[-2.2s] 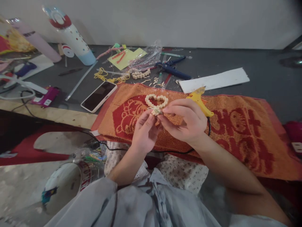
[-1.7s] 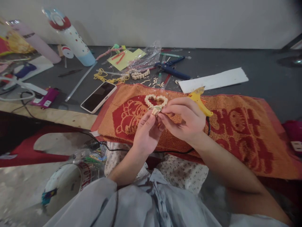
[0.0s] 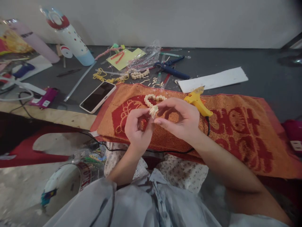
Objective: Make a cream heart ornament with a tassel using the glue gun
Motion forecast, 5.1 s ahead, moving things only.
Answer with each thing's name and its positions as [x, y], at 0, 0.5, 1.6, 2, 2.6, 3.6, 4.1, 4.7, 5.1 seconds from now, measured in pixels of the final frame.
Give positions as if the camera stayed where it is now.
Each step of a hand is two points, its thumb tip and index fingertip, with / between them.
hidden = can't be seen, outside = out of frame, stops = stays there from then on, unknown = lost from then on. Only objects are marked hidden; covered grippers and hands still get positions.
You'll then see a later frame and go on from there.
tassel with cream stick bundle: [154, 112] [155, 113] [157, 115] [156, 115] [154, 112] [151, 111] [147, 110] [144, 109] [142, 108]
left hand: [154, 117]/[149, 111] [155, 119]/[151, 114] [155, 120]/[152, 116] [156, 120]/[153, 115] [154, 119]/[151, 113] [149, 116]/[149, 112] [140, 113]/[142, 110] [140, 111]/[141, 108] [137, 109]/[137, 109]
right hand: [152, 121]/[155, 110] [154, 119]/[153, 111] [154, 120]/[155, 114] [153, 120]/[155, 113] [152, 119]/[156, 112] [154, 114]/[155, 113] [150, 118]/[152, 117] [157, 122]/[149, 125] [158, 126]/[149, 133]

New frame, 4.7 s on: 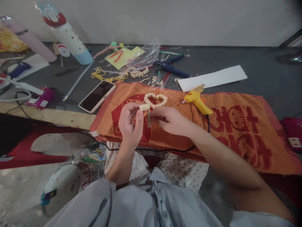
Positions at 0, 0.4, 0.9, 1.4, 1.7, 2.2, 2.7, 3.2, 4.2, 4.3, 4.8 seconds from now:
tassel with cream stick bundle: [145, 108] [142, 107] [151, 112] [154, 114] [155, 114] [152, 110] stops
left hand: [140, 110]/[141, 107] [138, 108]/[137, 108] [147, 113]/[146, 113] [151, 116]/[151, 115] [153, 117]/[152, 116] [152, 113]/[152, 112] [150, 111]/[150, 110] stops
right hand: [157, 120]/[149, 124] [158, 125]/[150, 132] [156, 105]/[155, 106] [156, 107]/[157, 109] [156, 106]/[159, 109] [156, 104]/[156, 106] [157, 103]/[155, 103] [159, 108]/[153, 109] [154, 104]/[155, 106] stops

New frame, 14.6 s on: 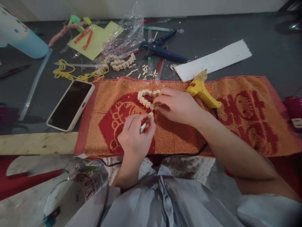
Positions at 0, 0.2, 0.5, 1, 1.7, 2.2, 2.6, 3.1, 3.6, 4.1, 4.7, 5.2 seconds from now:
cream heart ornament: [150, 98] [150, 97] [149, 100] [149, 102] [149, 103] [149, 103] [149, 102] [149, 101] [151, 102] [145, 104] [146, 116] [156, 107]
tassel with cream stick bundle: [150, 116] [150, 115] [150, 115] [151, 117] [150, 118] [149, 118] [145, 119] [140, 116] [132, 124] [113, 131] [95, 144] [99, 143]
left hand: [150, 117]/[149, 116] [150, 116]/[148, 116] [151, 115]/[149, 115] [152, 117]/[150, 116] [151, 119]/[149, 119] [150, 118]/[148, 119] [147, 116]/[144, 117] [137, 115]/[135, 117] [126, 122]/[123, 123] [104, 131]/[106, 129] [81, 147]/[90, 141] [88, 145]/[93, 140]
right hand: [157, 107]/[154, 105] [159, 104]/[155, 102] [158, 107]/[155, 105] [156, 110]/[153, 108] [155, 113]/[154, 111] [156, 113]/[154, 111] [156, 110]/[154, 108] [157, 108]/[155, 106] [158, 107]/[157, 105] [151, 106]/[154, 103] [145, 116]/[153, 116] [158, 100]/[165, 105]

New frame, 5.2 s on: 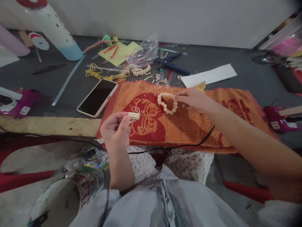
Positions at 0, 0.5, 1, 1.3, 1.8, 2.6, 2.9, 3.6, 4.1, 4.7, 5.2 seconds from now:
cream heart ornament: [168, 103] [181, 86] [182, 99] [184, 110] [188, 119] [191, 122] [189, 122] [192, 118] [197, 113] [170, 115] [149, 112]
tassel with cream stick bundle: [134, 116] [134, 117] [132, 121] [142, 128] [181, 152] [188, 147] [185, 146] [172, 147] [133, 138] [110, 136] [109, 135]
left hand: [129, 114]/[127, 115] [129, 114]/[127, 115] [127, 118]/[126, 119] [138, 126]/[136, 125] [178, 152]/[176, 150] [184, 150]/[185, 146] [182, 148]/[182, 144] [169, 148]/[166, 143] [129, 137]/[128, 134] [105, 136]/[108, 134] [102, 136]/[105, 132]
right hand: [170, 97]/[175, 102] [187, 84]/[193, 88] [188, 96]/[195, 100] [192, 109]/[193, 110] [198, 122]/[196, 117] [200, 129]/[197, 121] [198, 129]/[197, 120] [204, 122]/[199, 117] [206, 116]/[207, 118] [176, 117]/[179, 116] [150, 112]/[158, 120]

